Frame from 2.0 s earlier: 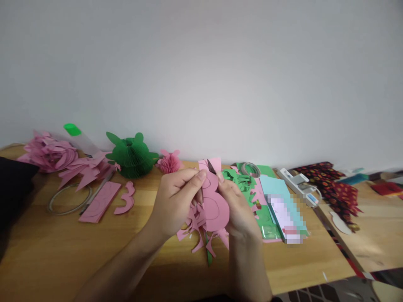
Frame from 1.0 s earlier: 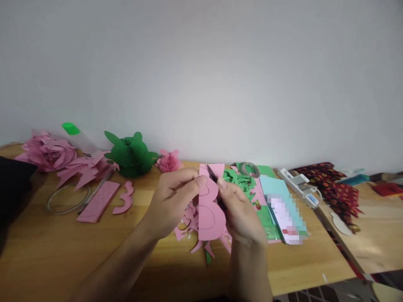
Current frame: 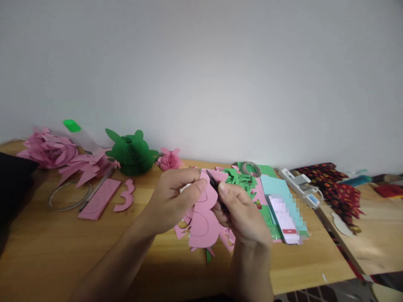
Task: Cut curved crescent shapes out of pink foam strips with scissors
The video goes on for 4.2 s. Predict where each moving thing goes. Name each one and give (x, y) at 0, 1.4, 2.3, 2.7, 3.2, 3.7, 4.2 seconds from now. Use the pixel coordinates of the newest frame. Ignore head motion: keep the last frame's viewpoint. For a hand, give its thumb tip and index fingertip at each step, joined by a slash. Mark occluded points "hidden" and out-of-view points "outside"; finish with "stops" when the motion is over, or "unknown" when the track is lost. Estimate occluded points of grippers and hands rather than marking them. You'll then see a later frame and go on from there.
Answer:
pink foam piece with drawn curves: (204, 210) (190, 219) (188, 215) (187, 215) (200, 187) (219, 179) (209, 162)
small black-bladed scissors: (215, 184) (212, 188) (213, 189) (213, 188) (231, 171) (238, 173) (238, 160)
left hand: (202, 180)/(184, 200) (200, 185)/(176, 196) (201, 180)/(182, 196) (203, 182)/(183, 196) (203, 163)/(196, 179) (210, 164)/(207, 175) (213, 167)/(209, 176)
right hand: (218, 183)/(222, 213) (216, 186)/(226, 213) (218, 187)/(228, 215) (216, 187)/(228, 214) (233, 160)/(226, 182) (223, 179)/(233, 188) (234, 158)/(227, 174)

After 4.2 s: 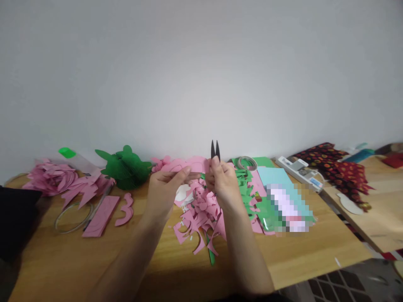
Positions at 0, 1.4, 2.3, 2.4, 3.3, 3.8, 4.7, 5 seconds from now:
pink foam piece with drawn curves: (189, 164) (169, 161) (168, 161) (169, 161) (168, 160) (167, 159) stops
small black-bladed scissors: (216, 158) (187, 171) stops
left hand: (193, 168)/(192, 177) (181, 162)/(179, 168) (181, 161)/(180, 169) (181, 161)/(180, 167) (180, 161)/(177, 168) (180, 160)/(175, 167) (178, 161)/(169, 171) (178, 159)/(172, 170)
right hand: (209, 156)/(210, 172) (187, 161)/(184, 180) (188, 161)/(186, 181) (188, 161)/(186, 181) (186, 161)/(188, 182) (187, 162)/(189, 183) stops

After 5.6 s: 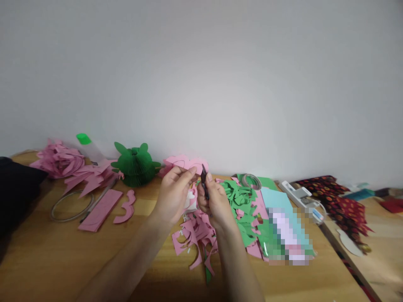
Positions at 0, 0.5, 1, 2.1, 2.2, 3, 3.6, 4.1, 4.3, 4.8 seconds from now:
pink foam piece with drawn curves: (189, 163) (189, 162) (190, 161) (191, 161) (191, 160) (194, 160) (195, 160) (197, 160) stops
left hand: (201, 168)/(191, 175) (199, 167)/(191, 174) (197, 167)/(193, 171) (196, 168)/(191, 178) (195, 167)/(191, 177) (199, 169)/(198, 175) stops
right hand: (206, 172)/(203, 194) (208, 173)/(205, 195) (209, 174)/(207, 197) (207, 175)/(208, 198) stops

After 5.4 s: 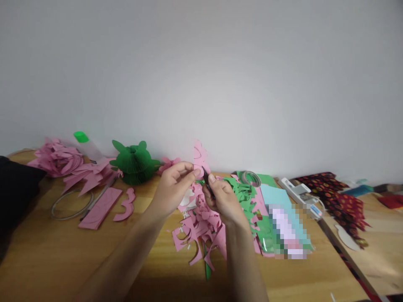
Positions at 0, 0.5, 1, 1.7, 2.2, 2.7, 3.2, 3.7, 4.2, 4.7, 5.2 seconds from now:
pink foam piece with drawn curves: (201, 159) (203, 161) (203, 163) (203, 165) (204, 167) (204, 168) (205, 170) (206, 173) (205, 174) (200, 170) (211, 167)
small black-bladed scissors: (207, 180) (206, 180) (206, 181) (206, 181) (206, 182) (206, 182) (206, 183) (206, 184) (206, 184) (218, 174) (228, 171)
left hand: (202, 170)/(200, 173) (199, 168)/(196, 172) (200, 171)/(198, 173) (201, 172)/(201, 176) (201, 174)/(201, 180) (201, 172)/(199, 180) (201, 175)/(200, 182) (200, 177)/(199, 184) (201, 179)/(199, 186) (200, 172)/(199, 174) (203, 173)/(201, 175)
right hand: (209, 173)/(212, 198) (209, 174)/(212, 199) (209, 174)/(213, 201) (208, 175)/(211, 201) (209, 176)/(213, 201) (209, 176)/(214, 202) (208, 177)/(215, 202) (208, 179)/(214, 203) (208, 179)/(215, 204) (209, 174)/(210, 187) (214, 176)/(214, 178)

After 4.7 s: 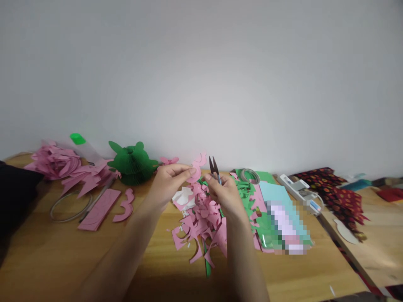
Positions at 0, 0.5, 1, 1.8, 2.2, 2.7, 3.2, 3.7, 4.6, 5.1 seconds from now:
pink foam piece with drawn curves: (197, 169) (208, 165) (205, 169) (199, 170) (196, 162) (193, 149) (201, 154) (203, 155) (202, 160) (202, 165)
small black-bladed scissors: (215, 172) (226, 169) (222, 169) (225, 169) (228, 168) (200, 177) stops
left hand: (197, 170)/(197, 173) (201, 172)/(199, 174) (205, 174)/(203, 175) (199, 170)/(195, 173) (194, 165)/(191, 168) (189, 161)/(187, 162) (198, 165)/(197, 166) (198, 166)/(198, 168) (198, 167)/(197, 168) (197, 166)/(195, 170)
right hand: (207, 172)/(208, 185) (211, 174)/(212, 176) (215, 180)/(217, 180) (212, 170)/(213, 175) (237, 159)/(221, 168) (204, 172)/(198, 188) (206, 169)/(200, 187) (206, 169)/(201, 187) (204, 173)/(204, 191) (204, 174)/(205, 194)

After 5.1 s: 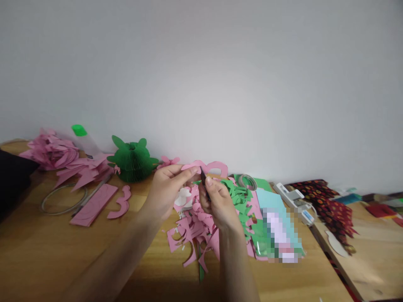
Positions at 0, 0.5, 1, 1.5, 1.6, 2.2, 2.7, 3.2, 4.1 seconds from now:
pink foam piece with drawn curves: (206, 167) (206, 167) (204, 168) (191, 161) (193, 162) (196, 165) (197, 167) (199, 168) (200, 171)
small black-bladed scissors: (204, 180) (205, 180) (204, 180) (202, 188) (204, 186) stops
left hand: (202, 168)/(198, 171) (204, 170)/(200, 174) (201, 169)/(194, 175) (190, 160)/(184, 162) (191, 161)/(185, 163) (200, 170)/(199, 173) (199, 173)/(196, 176) (200, 173)/(199, 175) (200, 177)/(201, 180)
right hand: (208, 177)/(206, 196) (209, 177)/(205, 198) (209, 178)/(206, 199) (205, 180)/(200, 202) (208, 179)/(202, 201) (210, 177)/(206, 200) (209, 178)/(207, 202) (210, 181)/(209, 204) (209, 182)/(212, 205)

